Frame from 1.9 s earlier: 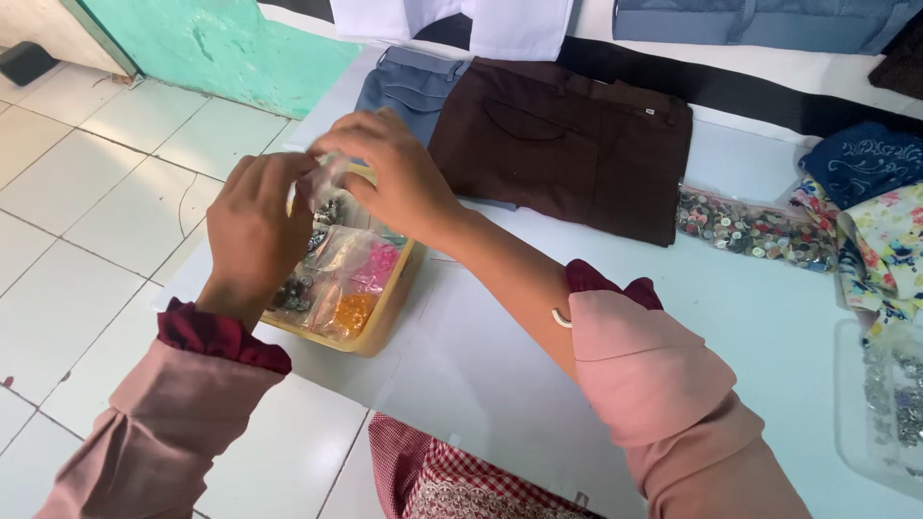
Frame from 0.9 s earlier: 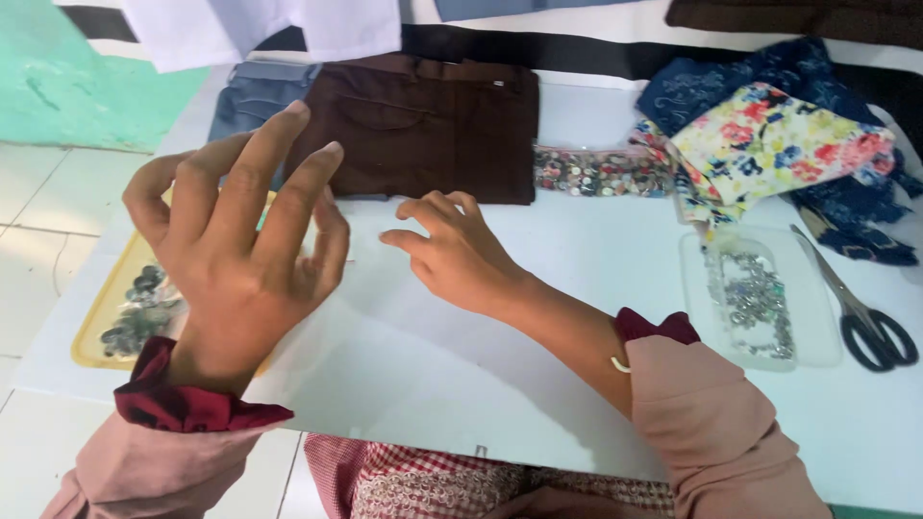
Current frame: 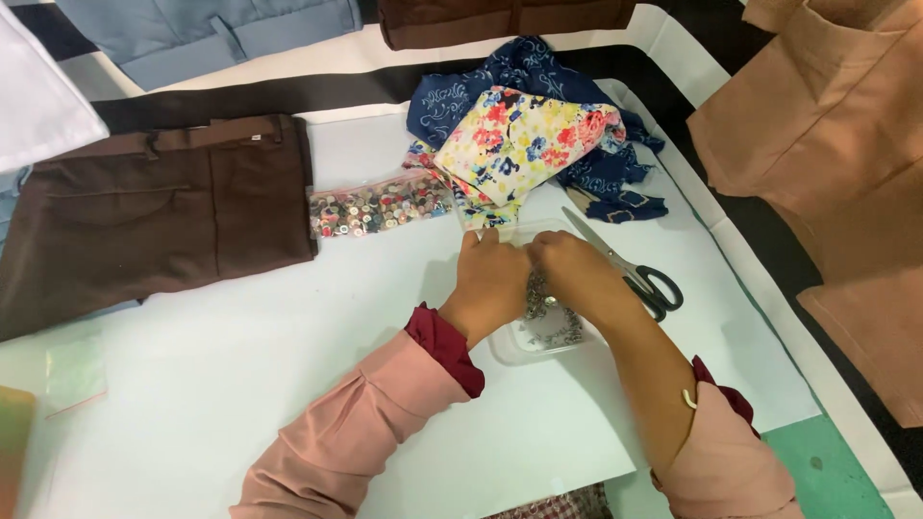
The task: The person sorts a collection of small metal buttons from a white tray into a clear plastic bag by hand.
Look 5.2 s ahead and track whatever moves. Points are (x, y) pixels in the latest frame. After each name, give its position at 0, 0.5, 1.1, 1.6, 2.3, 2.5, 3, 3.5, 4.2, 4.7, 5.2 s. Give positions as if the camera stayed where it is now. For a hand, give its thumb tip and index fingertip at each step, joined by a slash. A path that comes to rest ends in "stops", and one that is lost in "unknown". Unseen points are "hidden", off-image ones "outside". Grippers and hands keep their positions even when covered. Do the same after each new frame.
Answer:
bunch of small silver metal buttons: hidden hidden hidden hidden (519, 253) (478, 271) (376, 315) (377, 322) (381, 316) (381, 318) (388, 329)
left hand: (509, 288)/(510, 284) (503, 280)/(504, 285) (512, 283)/(508, 285) (512, 281)/(508, 285) (513, 258)/(515, 257) (473, 268)/(476, 265) (376, 316)/(384, 312) (370, 320)/(378, 302) (371, 324)/(375, 296) (374, 320)/(375, 291) (382, 303)/(387, 282)
right hand: (554, 278)/(538, 267) (550, 278)/(536, 273) (541, 283)/(537, 277) (541, 287)/(537, 282) (532, 258)/(527, 249) (524, 247)/(522, 235) (393, 313)/(381, 310) (392, 313)/(381, 310) (402, 308)/(381, 302) (405, 314)/(375, 308) (511, 250)/(492, 236)

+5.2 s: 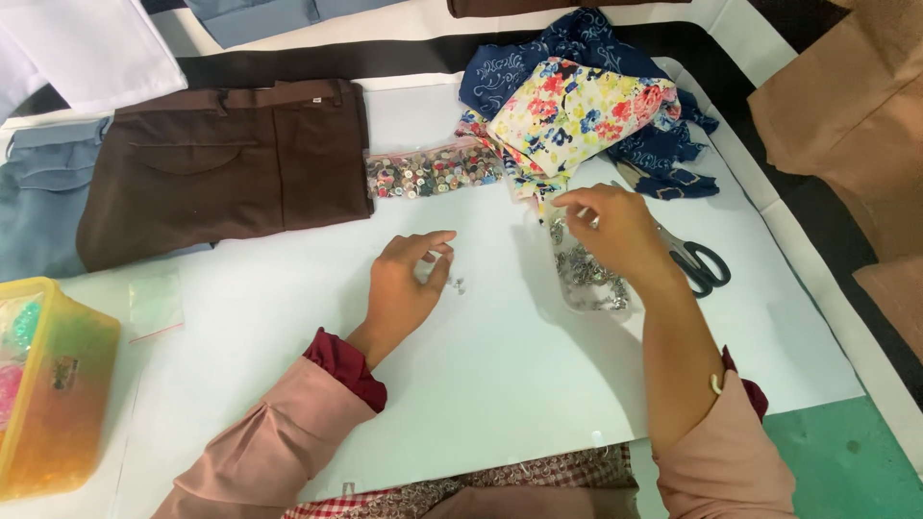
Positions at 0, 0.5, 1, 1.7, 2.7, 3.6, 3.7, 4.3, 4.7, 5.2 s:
left hand: (443, 259)/(452, 239) (563, 273)/(567, 267) (558, 259)/(561, 265) (560, 252)/(559, 260) (564, 252)/(562, 259) (439, 263)/(439, 257) (427, 279)/(427, 272) (424, 279)/(429, 272) (425, 283)/(430, 265) (412, 285)/(416, 271)
right hand: (574, 218)/(556, 203) (598, 275)/(578, 241) (589, 271)/(580, 247) (584, 249)/(578, 244) (581, 249)/(583, 246) (523, 244)/(517, 235) (471, 280)/(464, 269) (453, 275)/(438, 277) (460, 271)/(435, 272) (468, 277)/(454, 270)

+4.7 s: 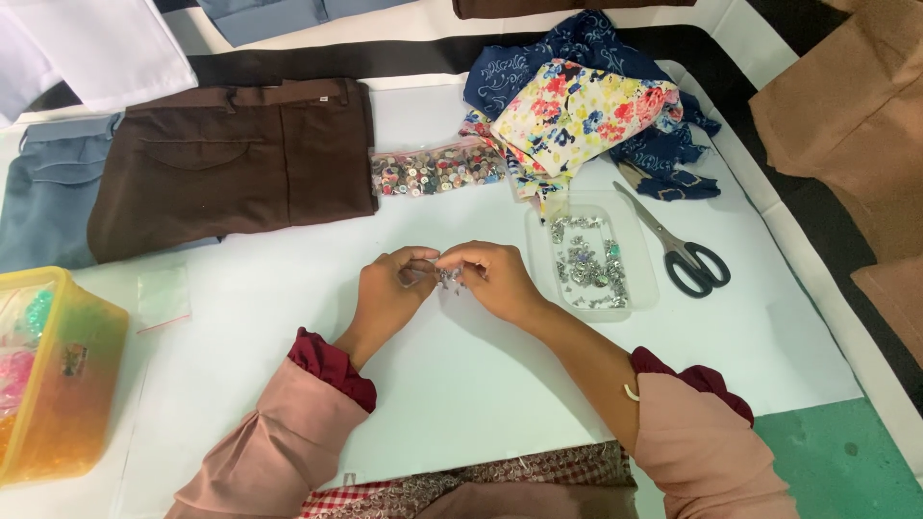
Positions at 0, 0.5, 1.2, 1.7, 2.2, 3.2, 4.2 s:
left hand: (431, 277)/(436, 260) (418, 280)/(422, 266) (554, 266)/(562, 255) (563, 264)/(566, 268) (564, 256)/(565, 266) (566, 248)/(574, 239) (562, 248)/(565, 259)
right hand: (465, 266)/(440, 267) (473, 272)/(459, 265) (610, 229)/(594, 222) (606, 269)/(587, 254) (596, 268)/(588, 253) (599, 256)/(589, 238) (583, 262)/(583, 249)

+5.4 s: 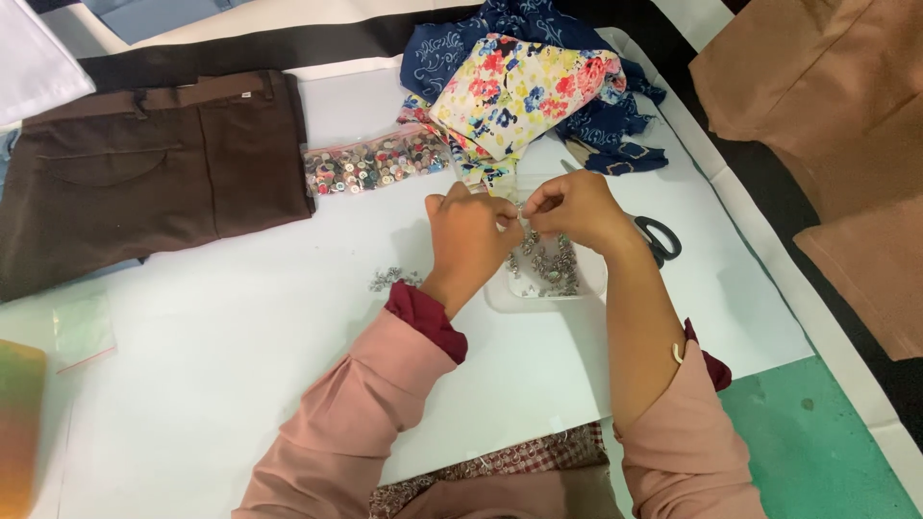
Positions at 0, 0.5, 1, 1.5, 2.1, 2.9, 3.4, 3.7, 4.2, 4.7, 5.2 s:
left hand: (512, 226)/(512, 220) (394, 277)/(391, 272) (373, 290)/(376, 285) (367, 287)/(377, 281) (371, 284)/(374, 275) (511, 264)/(516, 267) (508, 251)/(515, 259) (511, 251)/(514, 258) (522, 242)/(522, 236) (399, 263)/(402, 252) (370, 282)/(375, 275)
right hand: (535, 227)/(531, 219) (428, 288)/(415, 271) (402, 280)/(393, 276) (400, 273)/(394, 270) (412, 272)/(400, 268) (540, 259)/(535, 249) (542, 244)/(535, 242) (540, 247)/(534, 242) (534, 237)/(533, 225) (442, 242)/(442, 222) (399, 273)/(395, 264)

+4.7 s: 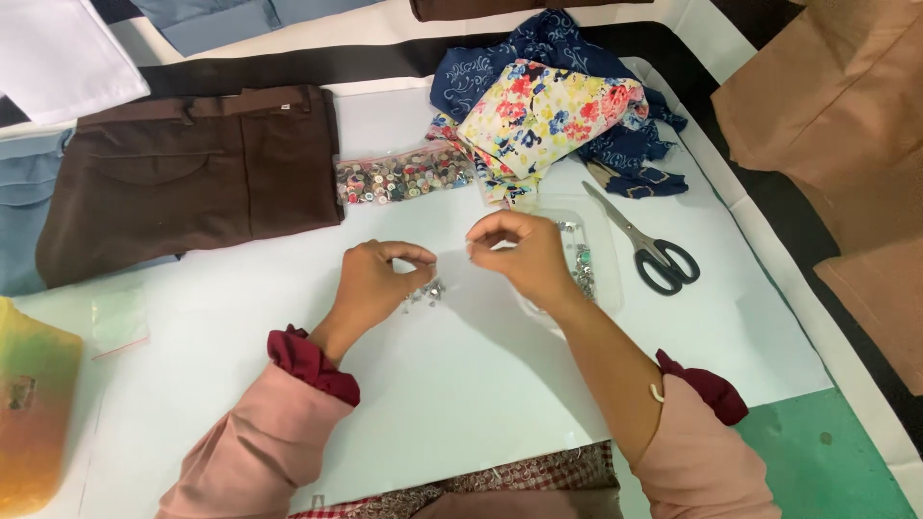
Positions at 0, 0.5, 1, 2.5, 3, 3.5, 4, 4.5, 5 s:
left hand: (427, 272)/(430, 261) (397, 289)/(402, 283) (392, 288)/(399, 278) (490, 299)/(495, 294) (535, 280)/(532, 279) (532, 269)/(532, 270) (535, 269)/(533, 276) (539, 260)/(537, 273) (552, 255)/(548, 249)
right hand: (469, 254)/(470, 235) (425, 282)/(422, 273) (425, 285)/(422, 273) (560, 237)/(553, 230) (576, 283)/(561, 263) (559, 279)/(554, 257) (558, 273)/(556, 260) (561, 264)/(557, 265) (565, 249)/(564, 242)

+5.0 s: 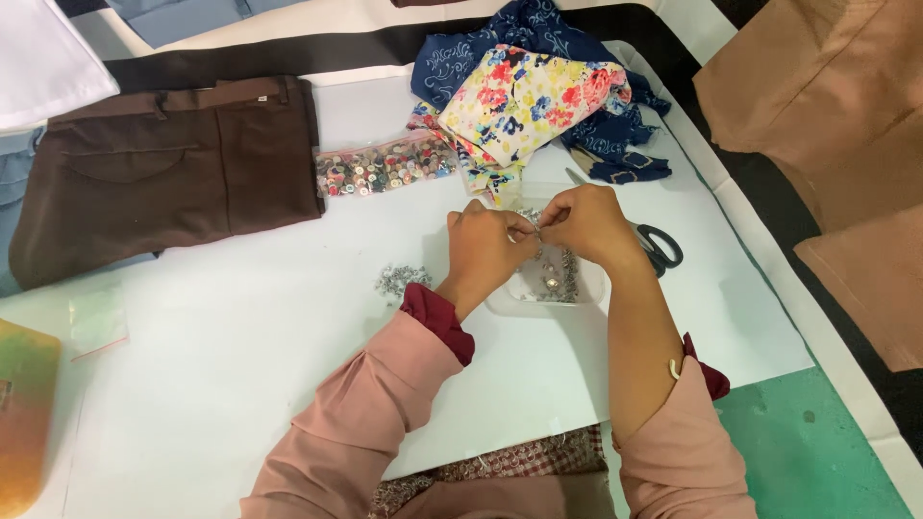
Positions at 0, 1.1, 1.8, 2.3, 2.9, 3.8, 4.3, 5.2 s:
left hand: (533, 242)/(529, 236) (382, 280)/(386, 277) (383, 281)/(382, 279) (375, 274)/(380, 260) (374, 276)/(381, 266) (371, 288)/(386, 281) (395, 269)/(406, 255) (516, 255)/(520, 261)
right hand: (546, 235)/(545, 229) (412, 277)/(406, 269) (415, 265)/(402, 265) (419, 260)/(401, 260) (415, 257)/(399, 256) (429, 274)/(418, 282) (529, 225)/(519, 218) (541, 243)/(530, 243)

